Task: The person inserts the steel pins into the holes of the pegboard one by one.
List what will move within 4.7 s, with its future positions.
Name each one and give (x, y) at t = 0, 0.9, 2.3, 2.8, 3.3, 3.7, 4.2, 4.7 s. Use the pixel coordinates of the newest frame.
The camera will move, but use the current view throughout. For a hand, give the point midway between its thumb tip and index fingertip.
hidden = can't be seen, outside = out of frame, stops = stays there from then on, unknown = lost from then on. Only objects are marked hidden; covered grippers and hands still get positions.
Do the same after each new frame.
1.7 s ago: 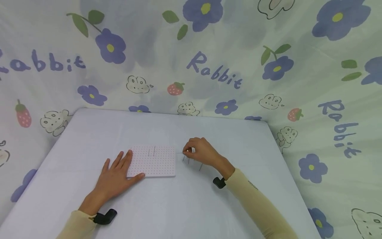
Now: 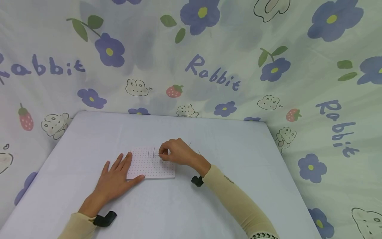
steel pin: (156, 156) (161, 158) stops
right hand: (153, 157) (155, 156) (157, 160) (157, 162) (157, 162) (159, 160) (181, 159) (196, 163)

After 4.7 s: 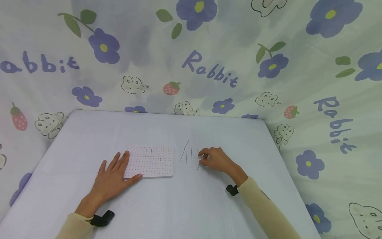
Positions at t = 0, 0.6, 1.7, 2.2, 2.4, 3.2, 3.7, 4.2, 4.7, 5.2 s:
steel pin: (199, 166) (199, 166) (197, 166) (197, 166) (197, 165) (195, 152) (190, 150) (184, 148) (178, 147) (171, 146)
right hand: (193, 160) (193, 164) (194, 167) (195, 167) (194, 167) (193, 154) (187, 151) (181, 149) (174, 149) (167, 148)

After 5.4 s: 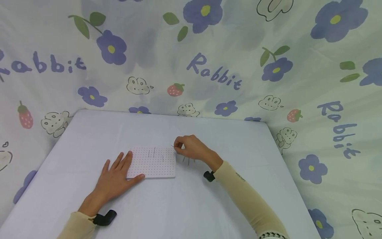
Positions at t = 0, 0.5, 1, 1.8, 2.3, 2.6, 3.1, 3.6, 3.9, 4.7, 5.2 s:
steel pin: (173, 147) (170, 150) (167, 151) (166, 152) (166, 153) stops
right hand: (168, 150) (164, 150) (160, 150) (159, 151) (160, 153) (160, 154) (160, 156) (160, 157) (160, 158) (160, 158) (168, 154)

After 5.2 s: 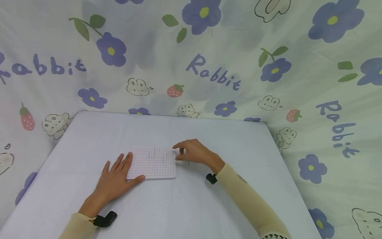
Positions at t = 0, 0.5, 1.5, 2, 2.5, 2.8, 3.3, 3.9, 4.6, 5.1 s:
right hand: (168, 155) (186, 154) (194, 156) (195, 158) (195, 159) (195, 158) (195, 158) (195, 158) (196, 158) (193, 155)

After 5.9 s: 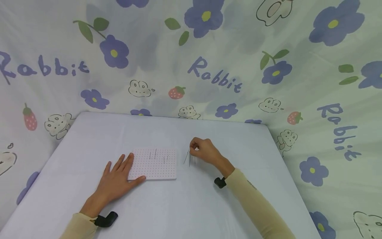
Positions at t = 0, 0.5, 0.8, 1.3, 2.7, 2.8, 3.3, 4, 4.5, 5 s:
steel pin: (190, 151) (181, 152) (176, 153) (172, 154) stops
right hand: (184, 150) (176, 151) (170, 151) (166, 153) (167, 153) (169, 152) (180, 152) (188, 158) (190, 160) (191, 162)

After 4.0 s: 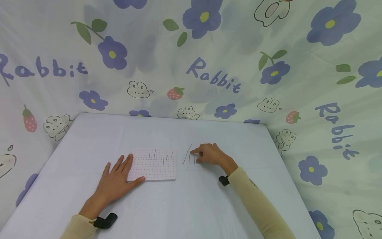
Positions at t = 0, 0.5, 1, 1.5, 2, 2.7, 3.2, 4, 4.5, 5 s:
steel pin: (194, 158) (194, 159) (196, 162) (194, 161) (194, 161) (189, 151) (185, 149) (180, 150) (176, 156) (174, 157)
right hand: (187, 159) (189, 161) (190, 162) (191, 163) (191, 163) (185, 153) (180, 151) (176, 152) (170, 156) (168, 158)

